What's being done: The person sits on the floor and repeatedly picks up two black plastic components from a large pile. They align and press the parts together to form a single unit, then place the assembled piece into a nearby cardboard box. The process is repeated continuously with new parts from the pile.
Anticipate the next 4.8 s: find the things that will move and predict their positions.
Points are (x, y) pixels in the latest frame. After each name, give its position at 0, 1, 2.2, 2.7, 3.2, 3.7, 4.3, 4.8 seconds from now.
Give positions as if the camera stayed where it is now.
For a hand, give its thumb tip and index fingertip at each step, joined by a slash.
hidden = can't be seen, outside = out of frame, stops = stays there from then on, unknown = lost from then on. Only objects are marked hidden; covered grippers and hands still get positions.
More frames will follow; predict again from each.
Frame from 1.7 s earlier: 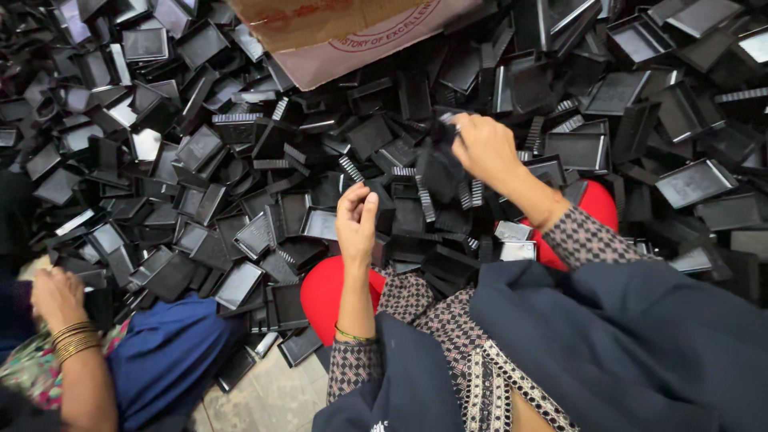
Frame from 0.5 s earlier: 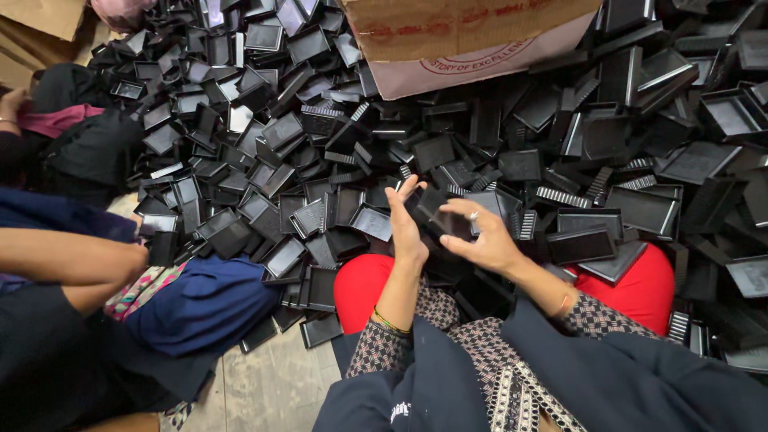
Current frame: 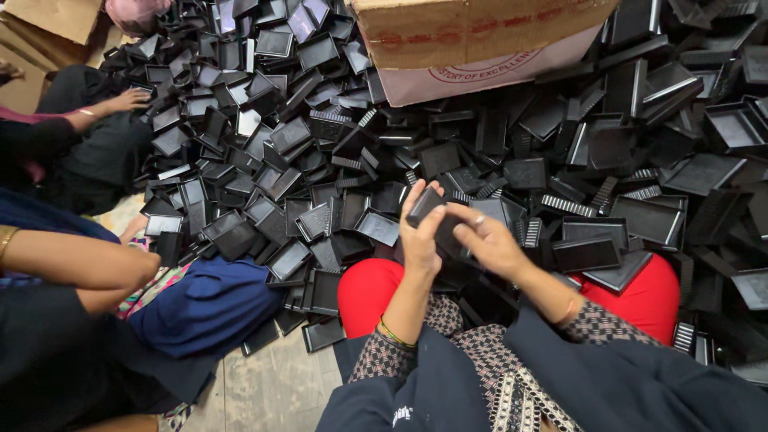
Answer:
black plastic tray: hidden hidden (439, 246) (431, 220) (440, 224) hidden hidden hidden
black plastic cover: hidden hidden (452, 208) (439, 217) (443, 221) hidden hidden hidden
black plastic tray: hidden hidden hidden hidden hidden hidden (458, 220) (463, 256)
left hand: (441, 209)/(423, 182) (395, 217)/(394, 209) (430, 207)/(442, 209) (404, 198)/(428, 192) (398, 200)/(425, 206) (381, 209)/(402, 199) (461, 227)/(440, 213) (457, 217)/(467, 213)
right hand: (456, 234)/(448, 212) (486, 76)/(501, 81) (467, 188)/(457, 197) (447, 232)/(445, 204) (456, 254)/(457, 225) (495, 82)/(506, 74) (462, 248)/(460, 221) (578, 172)/(587, 160)

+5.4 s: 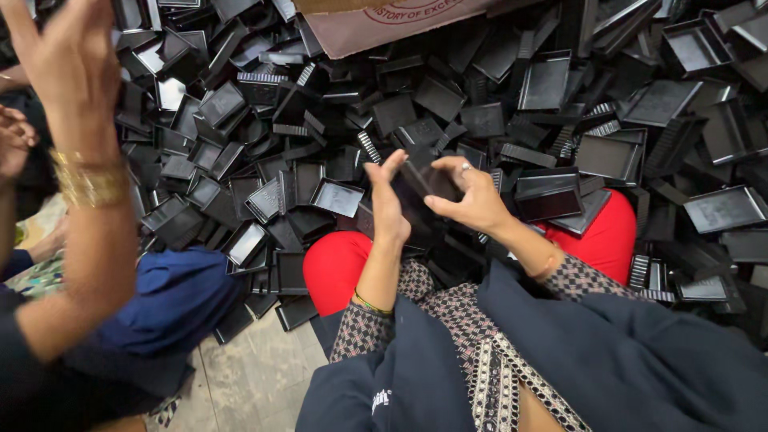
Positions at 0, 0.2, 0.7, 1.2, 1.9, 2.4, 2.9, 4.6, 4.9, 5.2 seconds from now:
black plastic cover: (434, 182) (426, 192) (417, 199) hidden hidden hidden hidden hidden hidden hidden
black plastic tray: hidden hidden hidden hidden (389, 132) (418, 179) (416, 195) (398, 171) hidden hidden
black ribbed plastic cover: hidden hidden hidden hidden (401, 96) (428, 167) (421, 173) (407, 164) hidden hidden
left hand: (370, 169)/(402, 156) (366, 165)/(406, 152) (417, 187)/(402, 154) (308, 147)/(310, 143) (359, 146)/(362, 143) (412, 155)/(406, 147) (409, 180)/(402, 151) (394, 172)/(375, 141) (324, 147)/(327, 140) (359, 151)/(394, 164)
right hand: (427, 205)/(433, 168) (427, 216)/(426, 182) (433, 204)/(425, 186) unknown

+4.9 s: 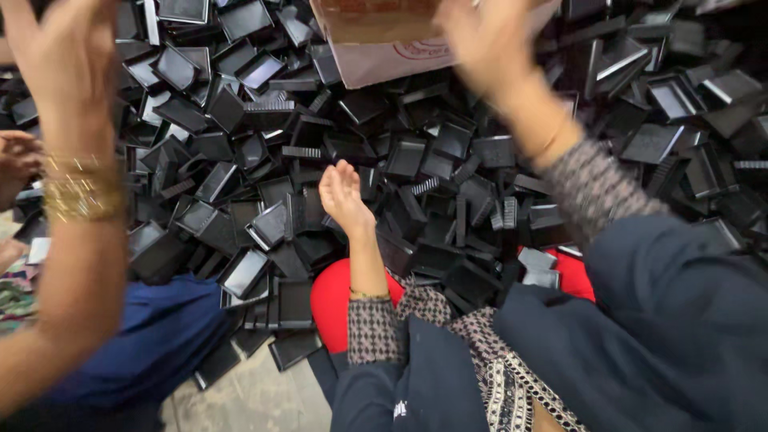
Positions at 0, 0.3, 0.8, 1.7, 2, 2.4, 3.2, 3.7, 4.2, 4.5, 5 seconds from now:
black plastic tray: hidden (410, 163) (380, 209) (389, 190) (384, 184) (388, 152) hidden hidden hidden hidden hidden
black plastic cover: hidden hidden (355, 116) (400, 188) (389, 183) (390, 147) hidden hidden hidden hidden hidden
black plastic tray: hidden hidden hidden hidden hidden hidden (414, 153) (378, 203) (388, 180) (387, 194) (395, 207)
black ribbed plastic cover: hidden hidden hidden hidden hidden hidden hidden (364, 129) (391, 167) (392, 190) (396, 202)
left hand: (330, 172)/(332, 166) (362, 177)/(395, 191) (355, 175)/(365, 166) (350, 181)/(380, 160) (379, 176)/(376, 156) (377, 179)/(361, 156) (402, 175)/(378, 158) (365, 187)/(359, 172) (390, 172)/(395, 168) (346, 182)/(371, 163) (351, 186)/(381, 194)
right hand: (447, 48)/(458, 47) (414, 192)/(414, 181) (369, 128)/(329, 91) (400, 205)/(398, 174) (400, 201)/(395, 176) (417, 170)/(416, 148) (419, 162)/(428, 153) (358, 139)/(350, 121) (401, 193)/(402, 148) (397, 215)/(394, 185) (411, 216)/(406, 194)

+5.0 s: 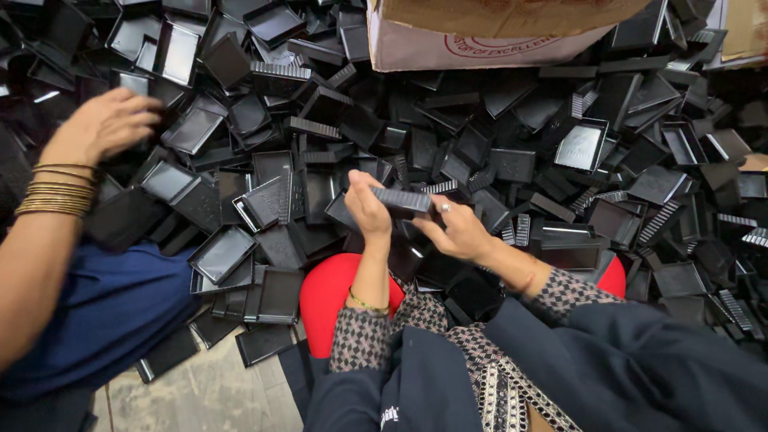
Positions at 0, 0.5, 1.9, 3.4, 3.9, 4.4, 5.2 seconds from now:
black plastic tray: hidden hidden (390, 191) (397, 219) hidden hidden hidden
black ribbed plastic cover: hidden hidden (407, 175) (398, 214) hidden hidden hidden
black ribbed plastic cover: hidden hidden hidden hidden hidden (428, 151) (397, 171)
left hand: (354, 173)/(382, 187) (353, 164)/(386, 161) (371, 165)/(396, 161) (354, 188)/(379, 195) (345, 164)/(375, 162) (368, 174)/(351, 150) (343, 166)/(380, 153)

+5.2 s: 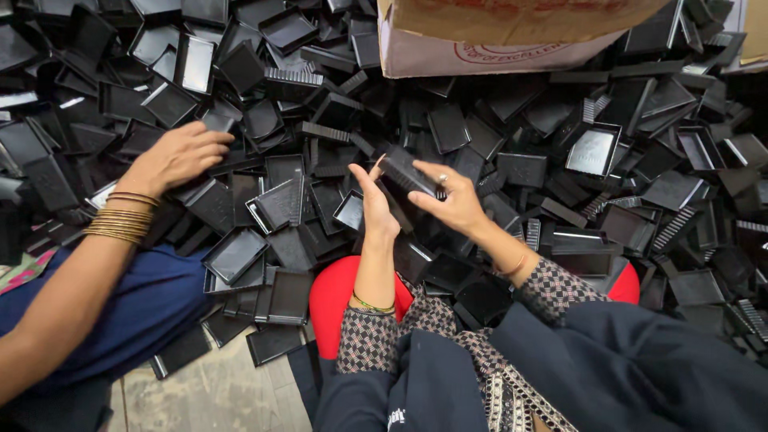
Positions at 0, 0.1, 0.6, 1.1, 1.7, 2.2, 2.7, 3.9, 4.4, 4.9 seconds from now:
black plastic tray: (394, 196) (398, 191) (401, 212) hidden hidden hidden hidden hidden hidden hidden
black ribbed plastic cover: (408, 174) (404, 187) (402, 207) hidden hidden hidden hidden hidden hidden hidden
black plastic tray: hidden hidden hidden hidden (342, 192) (384, 208) (395, 190) hidden hidden hidden
black plastic cover: hidden hidden hidden hidden hidden (456, 132) (410, 171) hidden hidden hidden
black plastic tray: hidden hidden hidden hidden hidden hidden hidden hidden (464, 146) (383, 196)
left hand: (354, 169)/(391, 156) (347, 173)/(384, 155) (358, 182)/(383, 191) (341, 174)/(374, 172) (340, 182)/(318, 163) (359, 164)/(377, 170) (369, 168)/(392, 159) (341, 168)/(372, 168) (384, 168)/(391, 167) (359, 166)/(360, 160)
right hand: (412, 201)/(417, 165) (408, 212)/(411, 179) (422, 231)/(423, 203) (482, 80)/(487, 77) (394, 177)/(384, 167) (444, 144)/(449, 143) (414, 199)/(422, 160) (551, 49)/(561, 39) (445, 153)/(473, 119) (412, 122)/(415, 84)

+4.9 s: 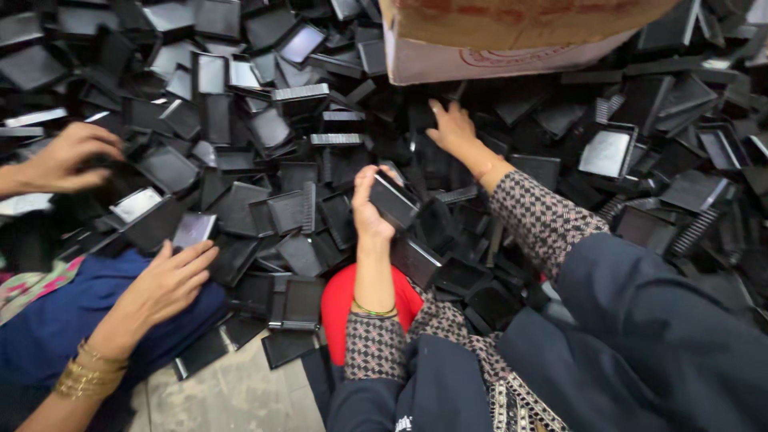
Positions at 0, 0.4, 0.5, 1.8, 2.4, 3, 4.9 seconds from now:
black plastic tray: (394, 200) (413, 209) (412, 204) (420, 155) hidden hidden hidden
black plastic cover: (434, 114) (428, 179) (426, 181) (422, 149) hidden hidden hidden
black plastic tray: hidden hidden hidden hidden (410, 169) (383, 201) hidden
left hand: (370, 171)/(370, 165) (404, 173)/(416, 173) (408, 175)/(416, 173) (383, 178)/(378, 154) (363, 174)/(369, 171) (369, 174)/(363, 167) (358, 179)/(364, 166)
right hand: (422, 126)/(424, 88) (443, 187)/(447, 166) (433, 203)/(441, 175) (437, 166)/(450, 133) (405, 178)/(421, 163) (481, 121)/(473, 110) unknown

